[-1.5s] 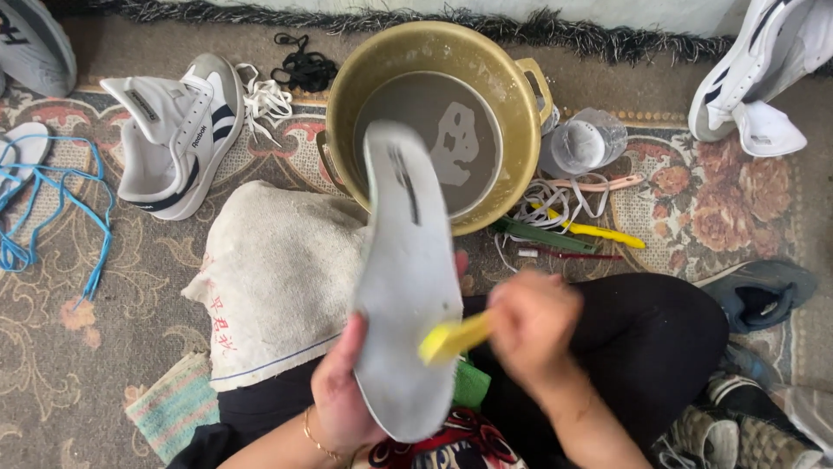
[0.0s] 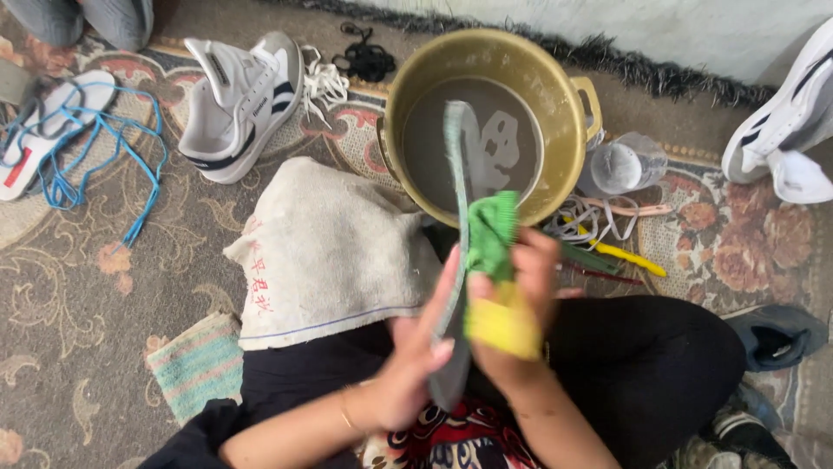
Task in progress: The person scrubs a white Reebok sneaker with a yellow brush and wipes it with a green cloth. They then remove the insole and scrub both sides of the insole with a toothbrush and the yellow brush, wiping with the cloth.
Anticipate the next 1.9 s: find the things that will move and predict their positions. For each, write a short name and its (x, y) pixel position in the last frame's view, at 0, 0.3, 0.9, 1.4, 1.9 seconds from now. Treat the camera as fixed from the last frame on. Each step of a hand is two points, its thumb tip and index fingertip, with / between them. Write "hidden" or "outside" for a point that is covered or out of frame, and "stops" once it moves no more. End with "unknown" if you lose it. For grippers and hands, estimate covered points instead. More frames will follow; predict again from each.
gray shoe insole: (458, 254) (385, 212) (374, 251) (456, 310) (443, 362)
yellow scrub brush: (505, 326) (388, 383) (452, 418) (455, 337) (449, 329)
green cloth: (492, 237) (397, 317) (444, 340) (457, 294) (455, 296)
left hand: (435, 334)/(444, 249) (349, 291)/(411, 251) (351, 301)/(422, 268) (427, 375)/(435, 298) (432, 368)/(442, 276)
right hand: (485, 288)/(501, 257) (384, 357)/(397, 350) (435, 377)/(451, 357) (442, 328)/(453, 304) (447, 322)/(455, 298)

